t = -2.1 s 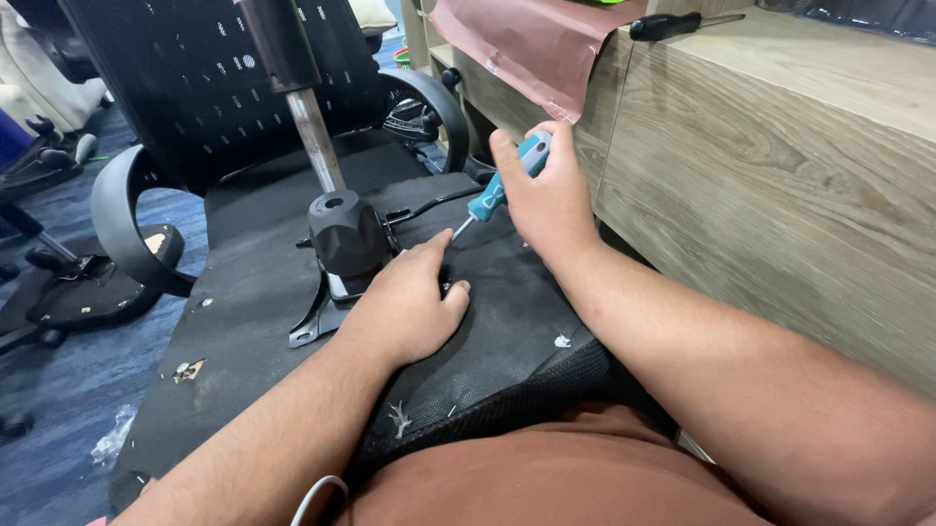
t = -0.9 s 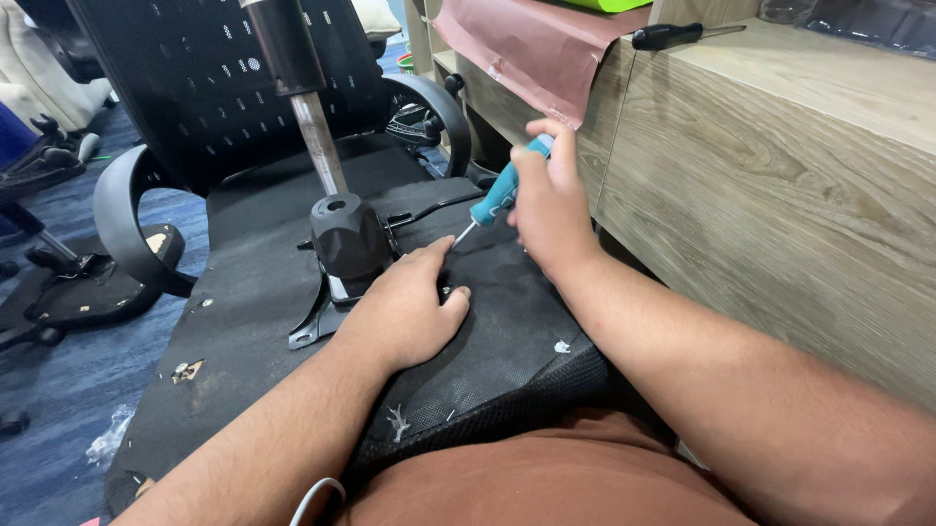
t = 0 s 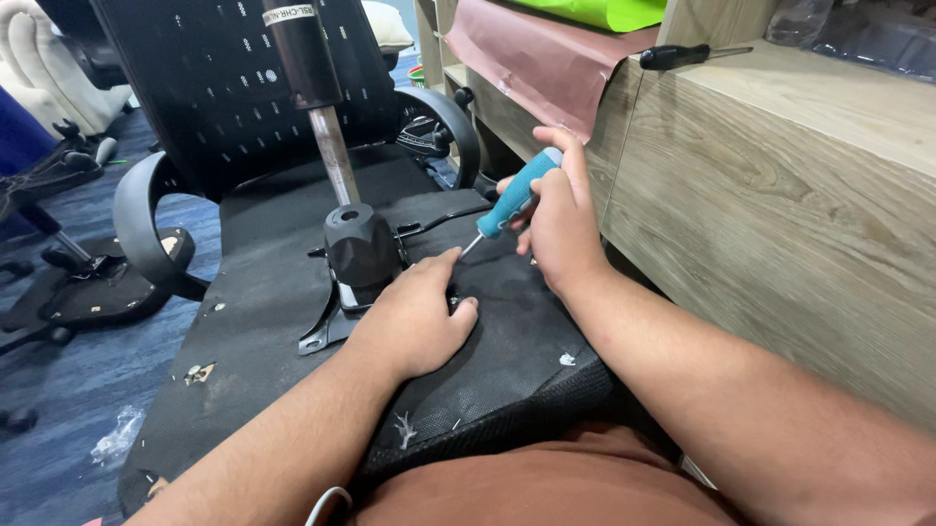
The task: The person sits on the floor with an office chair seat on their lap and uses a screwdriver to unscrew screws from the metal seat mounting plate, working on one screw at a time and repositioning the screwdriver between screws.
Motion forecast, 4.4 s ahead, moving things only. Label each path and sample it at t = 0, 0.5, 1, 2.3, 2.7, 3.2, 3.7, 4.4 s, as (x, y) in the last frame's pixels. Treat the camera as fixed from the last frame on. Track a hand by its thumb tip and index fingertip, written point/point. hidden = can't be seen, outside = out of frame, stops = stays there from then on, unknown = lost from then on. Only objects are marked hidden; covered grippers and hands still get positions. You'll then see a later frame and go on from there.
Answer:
right hand: (542, 172)/(536, 135) (541, 173)/(539, 155) (514, 160)/(536, 143) (512, 165)/(541, 143) (506, 172)/(547, 141) (534, 183)/(545, 145) (533, 182)/(541, 152) (536, 190)/(544, 148)

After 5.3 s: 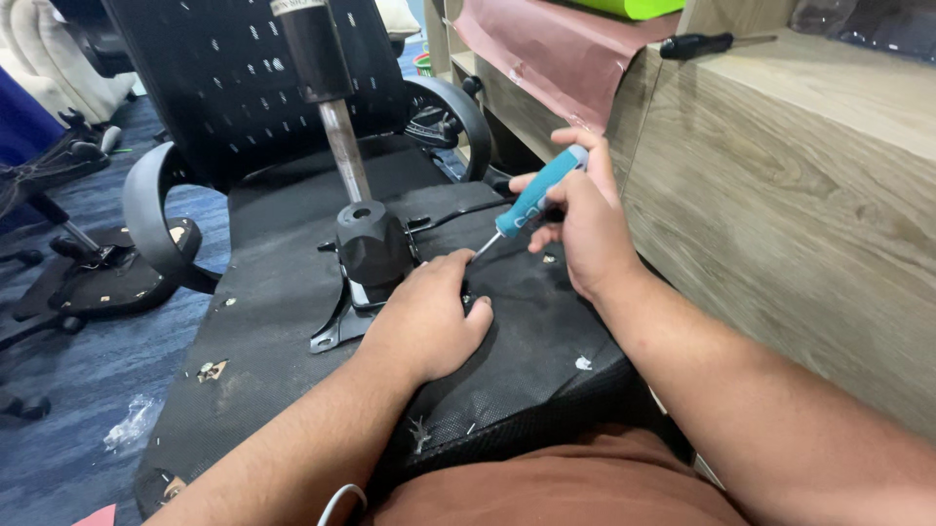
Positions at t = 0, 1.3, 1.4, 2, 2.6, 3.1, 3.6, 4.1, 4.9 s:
right hand: (554, 181)/(559, 143) (553, 176)/(567, 144) (550, 170)/(560, 159) (549, 159)/(559, 161) (567, 183)/(569, 150) (553, 184)/(562, 158) (574, 162)/(564, 171) (554, 168)/(561, 169) (542, 189)/(569, 148)

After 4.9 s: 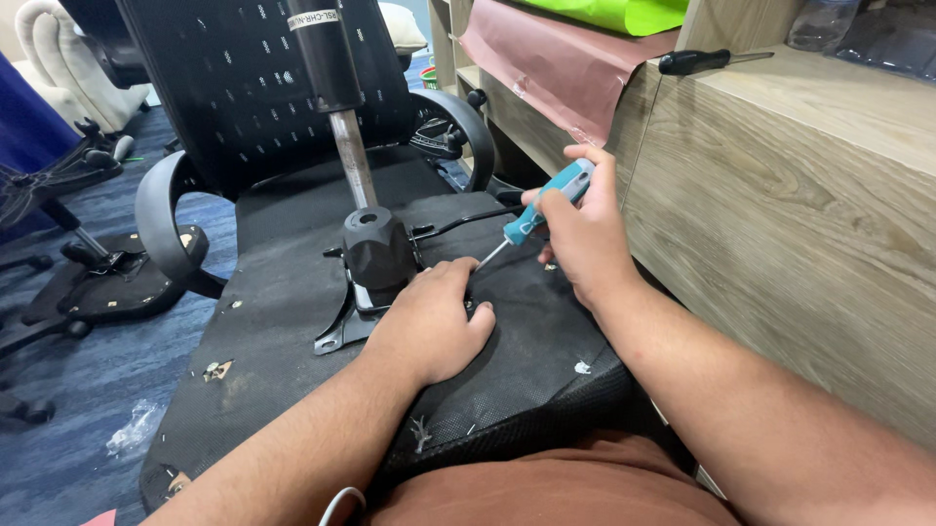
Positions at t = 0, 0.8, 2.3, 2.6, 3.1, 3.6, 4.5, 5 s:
right hand: (544, 199)/(570, 159) (554, 198)/(575, 150) (555, 195)/(569, 156) (537, 177)/(566, 157) (538, 179)/(569, 160) (553, 188)/(561, 163) (560, 184)/(566, 183) (558, 169)/(561, 181)

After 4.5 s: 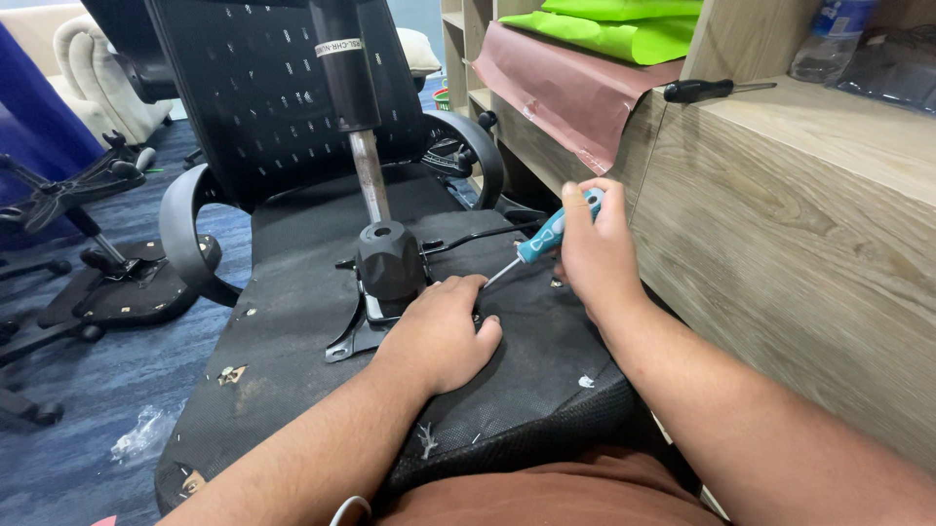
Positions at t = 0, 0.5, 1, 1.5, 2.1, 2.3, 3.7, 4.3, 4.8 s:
right hand: (570, 201)/(576, 201) (569, 187)/(571, 199) (562, 201)/(569, 190) (573, 217)/(571, 191) (561, 195)/(565, 200) (570, 202)/(570, 187) (570, 211)/(562, 192) (556, 188)/(562, 191) (556, 191)/(559, 190)

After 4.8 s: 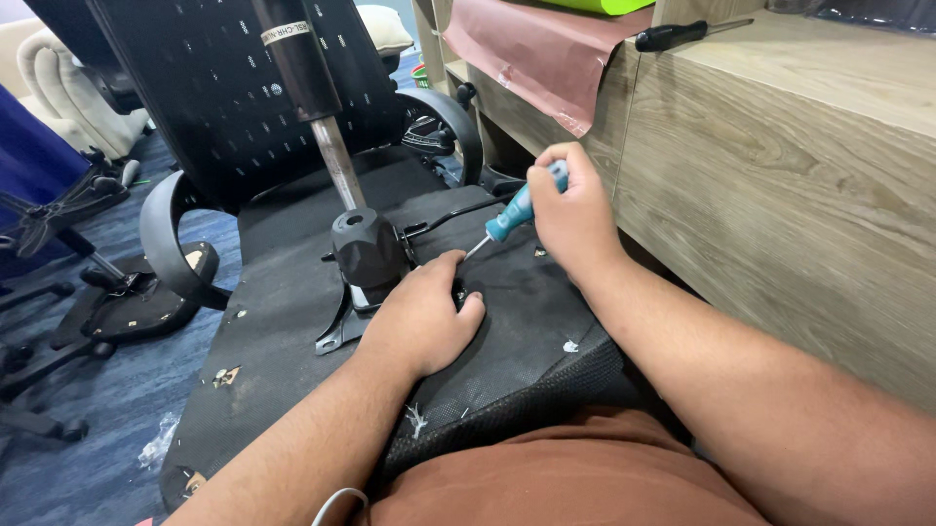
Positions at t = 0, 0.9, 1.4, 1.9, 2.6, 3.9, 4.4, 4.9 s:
right hand: (528, 159)/(533, 159) (539, 172)/(537, 158) (545, 175)/(545, 160) (548, 184)/(545, 161) (517, 167)/(533, 169) (531, 159)/(537, 174) (529, 147)/(535, 166) (542, 162)/(540, 181)

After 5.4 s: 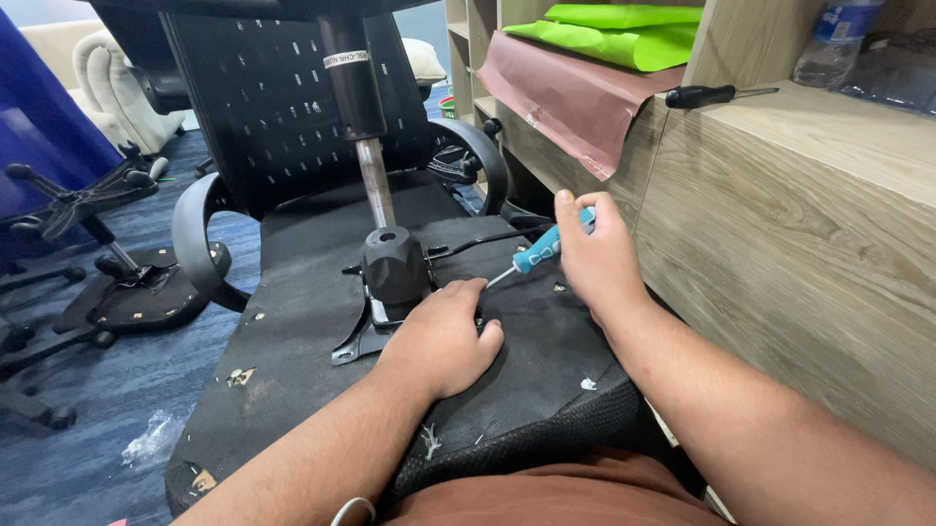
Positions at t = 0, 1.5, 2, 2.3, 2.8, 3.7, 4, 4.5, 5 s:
right hand: (559, 199)/(565, 215) (573, 210)/(571, 196) (576, 221)/(572, 203) (563, 209)/(569, 212) (570, 208)/(569, 207) (572, 217)/(572, 196) (551, 193)/(559, 202) (555, 203)/(565, 191) (551, 202)/(564, 191)

